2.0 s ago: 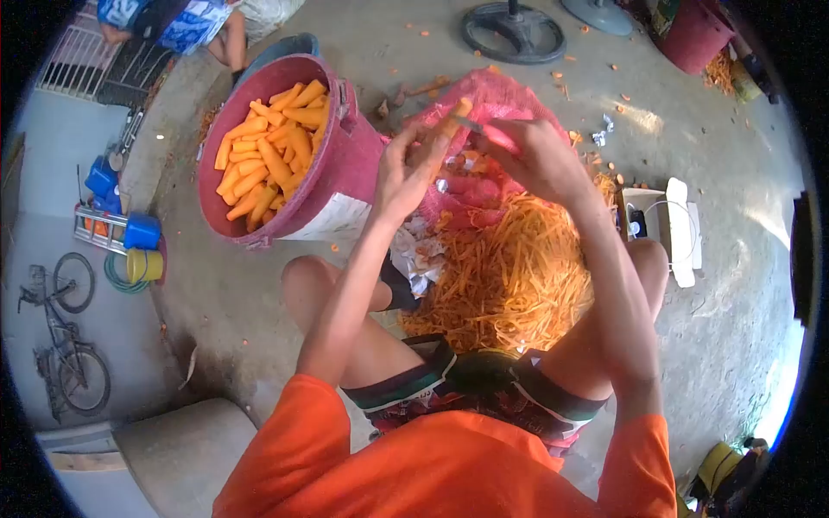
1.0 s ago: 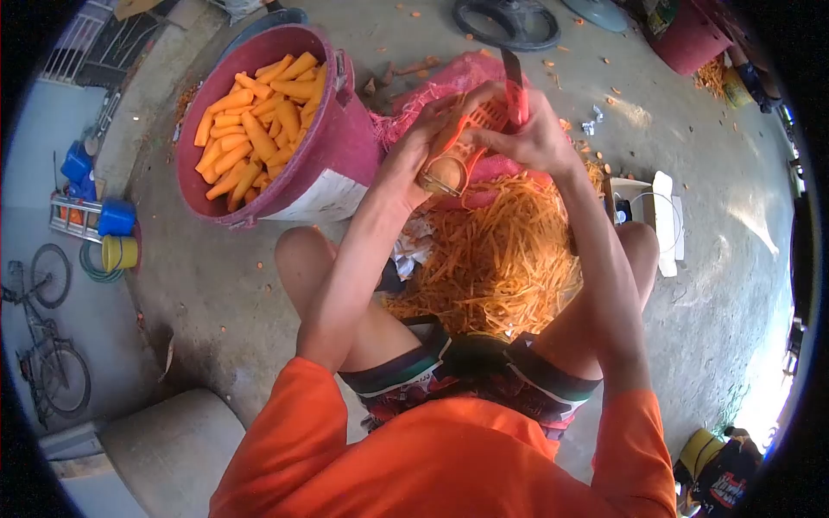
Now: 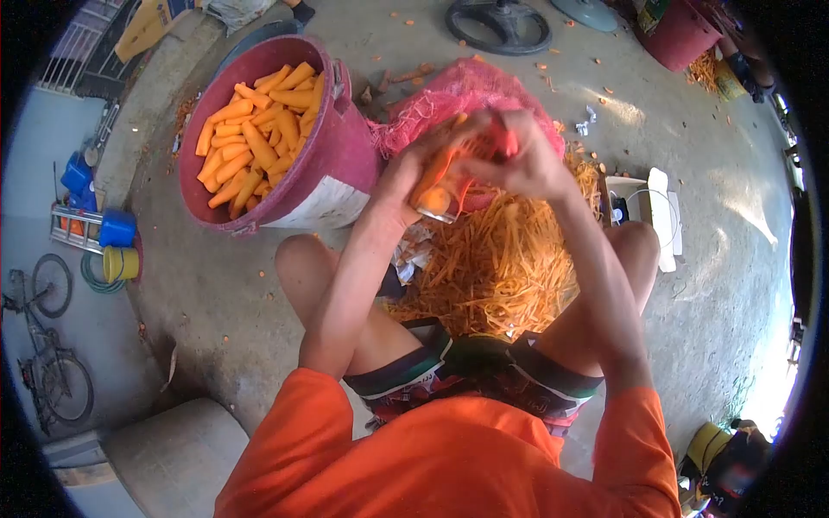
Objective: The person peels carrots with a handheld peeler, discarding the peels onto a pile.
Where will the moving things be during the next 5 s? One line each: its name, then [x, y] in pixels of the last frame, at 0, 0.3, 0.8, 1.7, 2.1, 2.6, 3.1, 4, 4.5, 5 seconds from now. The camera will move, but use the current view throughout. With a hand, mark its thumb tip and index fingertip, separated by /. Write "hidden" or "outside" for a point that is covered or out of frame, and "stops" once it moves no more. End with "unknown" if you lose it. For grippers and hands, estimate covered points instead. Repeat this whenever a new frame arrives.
slender carrot: [440, 171] [439, 168] [435, 170] [439, 177] [432, 169] [433, 178] [437, 176] [435, 180] [435, 172] [389, 137]
pink-handled knife: [504, 136] [505, 132] [554, 85] [562, 82] [512, 142] [569, 74] [517, 109] [520, 114] [570, 69] [480, 125]
orange-red peeler: [455, 175] [455, 172] [493, 120] [502, 117] [462, 172] [522, 96] [470, 144] [474, 146] [532, 87] [467, 145]
left hand: [439, 126]/[463, 119] [440, 127]/[460, 118] [433, 132]/[455, 125] [435, 139]/[466, 126] [440, 126]/[462, 118] [433, 140]/[454, 136] [436, 140]/[454, 128] [435, 139]/[454, 127] [418, 149]/[449, 152] [392, 124]/[386, 100]
right hand: [468, 148]/[465, 134] [468, 158]/[466, 145] [494, 113]/[493, 99] [507, 101]/[510, 84] [464, 161]/[457, 136] [506, 91]/[507, 81] [474, 138]/[475, 116] [477, 126]/[475, 114] [522, 87]/[526, 76] [477, 149]/[480, 132]

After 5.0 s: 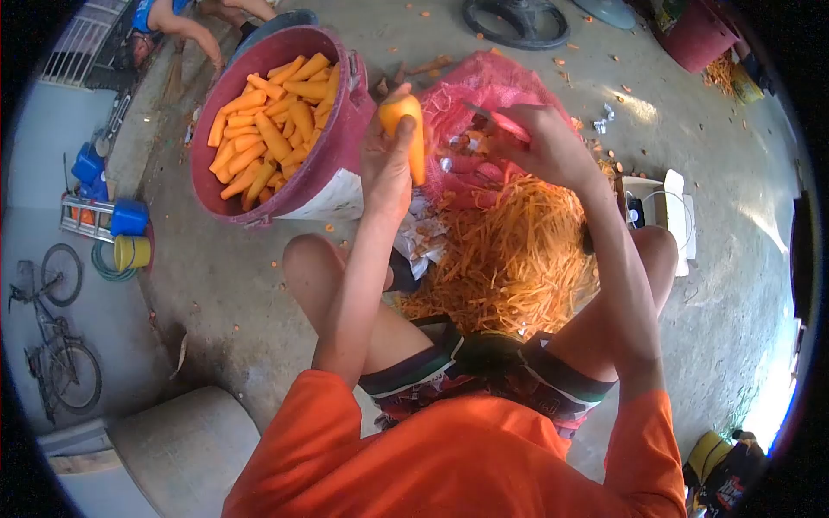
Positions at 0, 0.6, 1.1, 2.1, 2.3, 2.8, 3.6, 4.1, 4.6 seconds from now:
slender carrot: [407, 132] [434, 142] [315, 117] hidden hidden hidden hidden hidden hidden
large thick carrot: hidden hidden hidden [469, 152] [471, 129] [445, 136] [445, 156] [453, 166] [453, 167]
pink-handled knife: [501, 122] [480, 136] [551, 108] [583, 104] [586, 103] [538, 126] [559, 110] [476, 141] [520, 124]
orange-red peeler: [487, 142] [500, 189] [545, 155] [579, 151] [581, 150] hidden hidden [508, 187] [539, 180]
left hand: [410, 119]/[404, 94] [461, 152]/[429, 131] [308, 105]/[341, 90] [466, 154]/[463, 140] [463, 129]/[456, 119] [470, 143]/[459, 130] [459, 186]/[445, 161] [475, 175]/[471, 161] [475, 188]/[468, 173]
right hand: [498, 146]/[501, 129] [478, 155]/[482, 140] [538, 122]/[549, 116] [579, 118]/[583, 112] [583, 119]/[586, 113] [530, 137]/[535, 122] [549, 114]/[559, 117] [498, 155]/[493, 131] [520, 141]/[530, 137]

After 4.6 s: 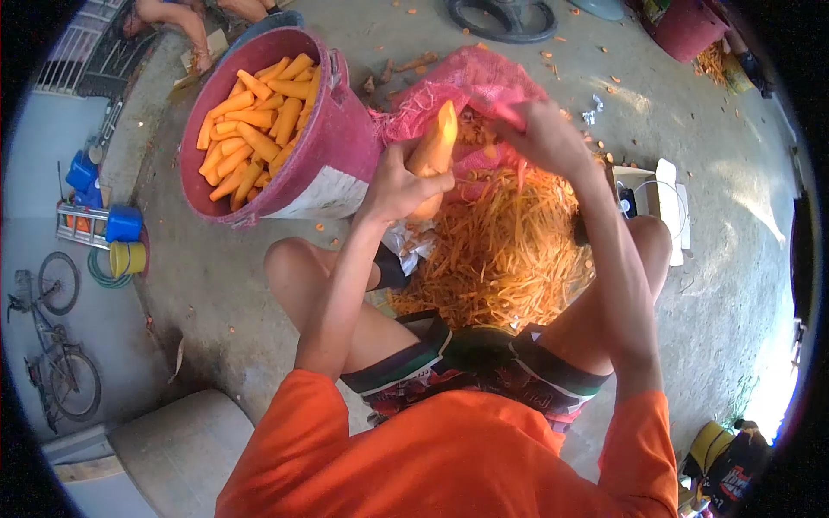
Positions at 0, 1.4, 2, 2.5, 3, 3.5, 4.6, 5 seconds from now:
large thick carrot: [431, 158] [430, 179] [428, 179] [426, 174] [426, 177] [425, 187] stops
pink-handled knife: [499, 113] [554, 59] [554, 57] [495, 122] [526, 89] [549, 63] [485, 134] [545, 61]
orange-red peeler: [521, 168] [503, 92] [508, 87] [452, 149] [471, 131] [501, 94] [441, 176] [498, 94]
left hand: [454, 179]/[447, 164] [421, 136]/[452, 138] [427, 137]/[454, 132] [421, 130]/[443, 119] [419, 128]/[440, 119] [420, 147]/[450, 143] [422, 123]/[450, 122] [426, 147]/[452, 137]
right hand: [499, 129]/[510, 125] [491, 100]/[488, 85] [491, 100]/[490, 86] [461, 157]/[450, 125] [464, 123]/[462, 104] [489, 107]/[488, 86] [446, 153]/[443, 129] [487, 85]/[489, 70]

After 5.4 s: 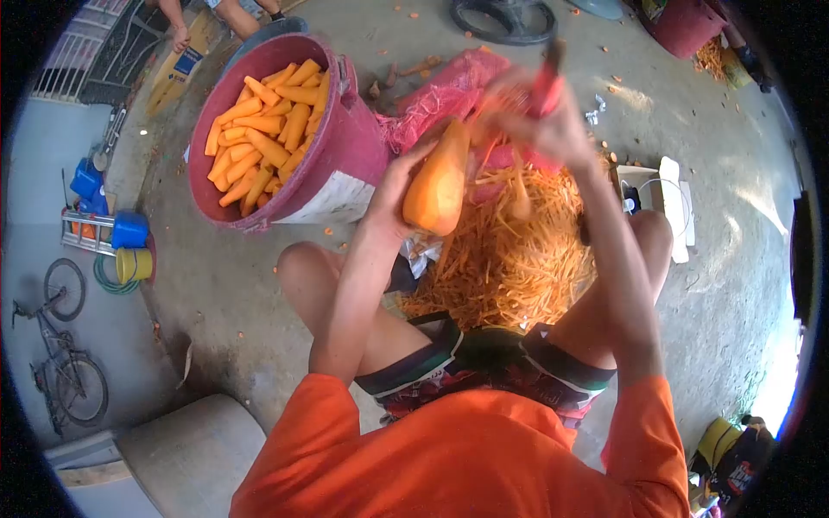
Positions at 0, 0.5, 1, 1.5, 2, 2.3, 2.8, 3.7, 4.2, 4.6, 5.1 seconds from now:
large thick carrot: [438, 181] [436, 184] [436, 186] [430, 183] [429, 175] [435, 175] [427, 177] [410, 144] [419, 140] [431, 160] [431, 152]
pink-handled knife: [548, 84] [534, 88] [530, 93] [533, 76] [505, 133] [517, 124] [557, 67] [487, 119] [449, 147] [455, 152] [462, 159]
orange-red peeler: [495, 123] [487, 126] [482, 132] [485, 109] [454, 181] [466, 162] [512, 95] [484, 157] [472, 194] [482, 195] [495, 196]
left hand: [430, 137]/[459, 135] [430, 143]/[454, 140] [433, 141]/[455, 129] [415, 139]/[443, 130] [419, 129]/[447, 125] [433, 131]/[455, 121] [413, 132]/[446, 135] [425, 134]/[424, 126] [448, 148]/[430, 127] [458, 178]/[446, 145] [451, 174]/[448, 154]
right hand: [489, 115]/[489, 101] [489, 121]/[486, 104] [477, 135]/[474, 112] [483, 115]/[484, 97] [463, 158]/[457, 141] [466, 161]/[459, 142] [511, 86]/[513, 76] [485, 145]/[484, 128] [464, 165]/[459, 143] [509, 146]/[514, 134] [478, 169]/[472, 149]

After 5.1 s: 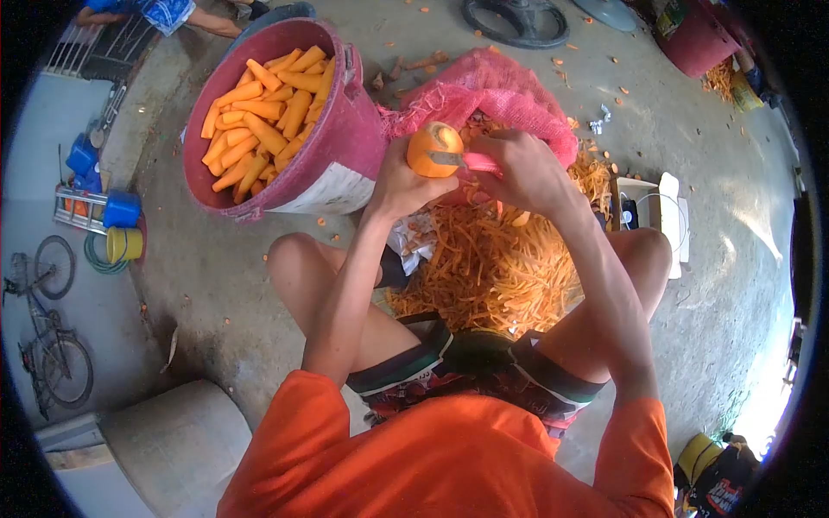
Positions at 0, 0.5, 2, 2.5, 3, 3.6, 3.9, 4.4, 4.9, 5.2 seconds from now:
large thick carrot: [434, 150] [455, 211] [396, 156] [293, 90] [293, 90] hidden hidden hidden hidden hidden
blemished carrot: hidden hidden hidden hidden [465, 153] [460, 109] [474, 134] [456, 136] [458, 123] [462, 128]
pink-handled knife: [466, 161] hidden [504, 134] [592, 98] [600, 87] [539, 115] [521, 127] [541, 123] [527, 118] [491, 148]
orange-red peeler: [497, 202] hidden [512, 182] [571, 147] [589, 130] [548, 178] [524, 187] [539, 164] [534, 178] [511, 198]
left hand: [454, 176]/[452, 154] [467, 236]/[473, 206] [413, 168]/[399, 138] [473, 142]/[479, 142] [468, 156]/[456, 143] [447, 100]/[467, 98] [473, 125]/[471, 105] [457, 140]/[458, 116] [452, 135]/[465, 116] [487, 162]/[473, 119]
right hand: [483, 172]/[478, 152] [521, 147]/[527, 142] [509, 160]/[514, 134] [574, 124]/[585, 109] [589, 109]/[599, 98] [544, 148]/[547, 126] [516, 155]/[520, 133] [527, 135]/[538, 128] [527, 144]/[529, 124] [502, 168]/[497, 141]

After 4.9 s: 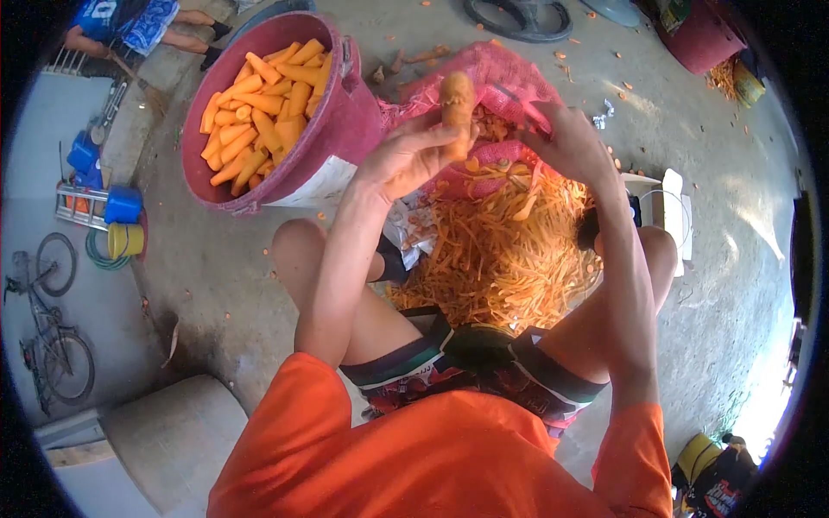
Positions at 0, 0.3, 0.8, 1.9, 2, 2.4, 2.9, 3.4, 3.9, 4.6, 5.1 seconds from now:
blemished carrot: [456, 114] [461, 119] [457, 121] [450, 108] [456, 111] [454, 112] [432, 101] [443, 117] [453, 113] [445, 112] [443, 122]
pink-handled knife: [527, 110] [490, 140] [478, 134] [473, 134] [485, 131] [485, 128] [498, 135] [494, 128] [485, 138] [499, 112] [493, 130]
orange-red peeler: [535, 171] [511, 191] [501, 191] [488, 195] [487, 185] [488, 186] [493, 204] [499, 207] [482, 204] [496, 194] [501, 205]
left hand: [450, 126]/[463, 107] [486, 154]/[471, 110] [498, 157]/[463, 107] [463, 146]/[462, 124] [464, 152]/[469, 132] [464, 146]/[468, 122] [435, 130]/[422, 99] [439, 153]/[448, 116] [441, 149]/[449, 117] [442, 144]/[453, 123] [434, 153]/[442, 117]
right hand: [527, 136]/[530, 116] [501, 161]/[497, 133] [492, 151]/[493, 136] [479, 150]/[484, 140] [482, 142]/[490, 132] [482, 141]/[487, 130] [475, 168]/[475, 173] [469, 161]/[472, 182] [459, 161]/[455, 172] [473, 144]/[470, 160] [466, 159]/[465, 171]

